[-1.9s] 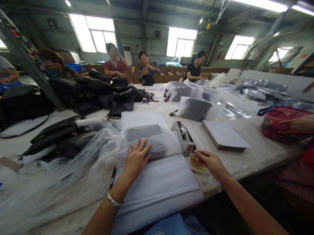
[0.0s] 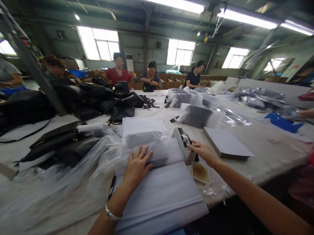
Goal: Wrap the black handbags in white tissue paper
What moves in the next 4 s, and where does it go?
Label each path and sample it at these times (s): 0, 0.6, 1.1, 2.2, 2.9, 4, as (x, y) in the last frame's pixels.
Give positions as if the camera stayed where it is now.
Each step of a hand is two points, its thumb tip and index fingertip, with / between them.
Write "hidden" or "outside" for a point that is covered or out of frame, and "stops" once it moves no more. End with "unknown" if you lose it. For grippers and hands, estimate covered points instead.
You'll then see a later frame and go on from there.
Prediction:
black handbag wrapped in tissue: (147, 148) (147, 148) (147, 148) (146, 152) (143, 148) (171, 110)
right hand: (188, 144)/(188, 148) (197, 156)/(195, 157) (203, 157)/(200, 158) (141, 149)/(143, 144) (157, 166)/(147, 153) (179, 114)/(177, 107)

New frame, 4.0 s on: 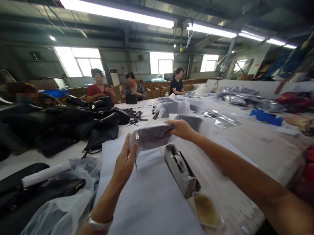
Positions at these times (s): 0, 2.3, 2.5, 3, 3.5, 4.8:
black handbag wrapped in tissue: (153, 136) (176, 116) stops
black handbag with strap and tag: (20, 180) (20, 180) (20, 180) (1, 194) hidden (144, 201)
left hand: (135, 145)/(129, 135) outside outside outside unknown

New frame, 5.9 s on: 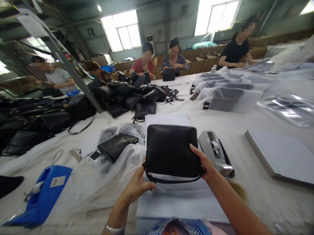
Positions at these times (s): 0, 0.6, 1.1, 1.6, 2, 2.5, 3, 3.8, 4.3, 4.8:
white tissue paper sheet: (172, 193) (172, 193) (172, 193) (172, 193) (172, 193) (172, 193) (172, 193) (165, 123) (171, 128) (174, 149)
left hand: (159, 182)/(156, 164) (145, 164)/(148, 151) (154, 167)/(153, 149) (168, 163)/(165, 148) (168, 163)/(165, 149) (167, 163)/(165, 149) (164, 164)/(164, 149) (157, 143)/(156, 130) (159, 128)/(163, 130) (161, 164)/(166, 162)
right hand: (188, 146)/(181, 147) (191, 145)/(184, 148) (184, 150)/(189, 140) (219, 163)/(219, 154) (237, 195)/(235, 184) (234, 183)/(232, 174) (175, 121)/(176, 118) (177, 123)/(174, 123) (185, 144)/(179, 135) (187, 158)/(178, 156)

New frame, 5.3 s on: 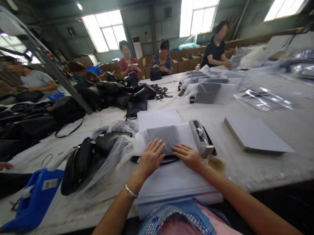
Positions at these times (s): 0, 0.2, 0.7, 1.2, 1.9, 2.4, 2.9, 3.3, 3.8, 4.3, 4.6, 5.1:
white tissue paper sheet: (167, 140) (169, 144) (169, 149) (168, 151) (167, 148) (166, 148) (167, 149) (166, 149) (167, 149) (166, 145) (165, 144) (162, 144)
left hand: (163, 155)/(165, 145) (163, 160)/(165, 150) (163, 162)/(164, 152) (162, 160)/(163, 152) (159, 162)/(159, 163) (161, 159)/(161, 160) (159, 160)/(162, 160) (159, 159)/(161, 160) (159, 156)/(161, 158) (158, 157)/(159, 158) (150, 162)/(157, 158) (151, 143)/(151, 144)
right hand: (180, 154)/(171, 153) (183, 168)/(177, 164) (182, 177)/(180, 178) (180, 171)/(180, 174) (174, 161)/(174, 161) (174, 164)/(176, 161) (174, 162)/(179, 172) (173, 164)/(168, 157) (175, 195)/(175, 196) (183, 161)/(177, 161) (186, 150)/(179, 151) (177, 138)/(179, 140)

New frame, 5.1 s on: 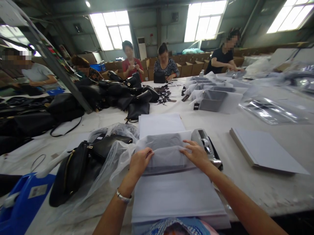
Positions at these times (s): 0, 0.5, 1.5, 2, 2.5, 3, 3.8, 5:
left hand: (154, 153)/(153, 154) (169, 164)/(171, 158) (169, 167)/(171, 156) (169, 167)/(171, 156) (168, 167)/(171, 156) (169, 166)/(171, 155) (168, 167)/(171, 156) (153, 157)/(156, 146)
right hand: (181, 149)/(184, 152) (187, 146)/(187, 146) (224, 166)/(220, 164) (227, 170)/(223, 169) (187, 153)/(188, 153) (181, 140)/(182, 136) (220, 158)/(218, 158) (185, 159)/(183, 158)

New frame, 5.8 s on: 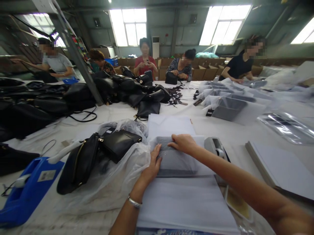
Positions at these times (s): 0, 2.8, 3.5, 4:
black handbag with strap and tag: (176, 157) (245, 119) stops
black handbag with gold zipper: (120, 144) (122, 142) (141, 162) hidden
white tissue paper sheet: (177, 157) (247, 119) stops
left hand: (161, 158)/(161, 146) (109, 144)/(110, 143) (112, 174)/(114, 165) unknown
right hand: (169, 146)/(174, 142) (183, 167)/(178, 162) (174, 152)/(172, 143) (175, 125)/(174, 126)

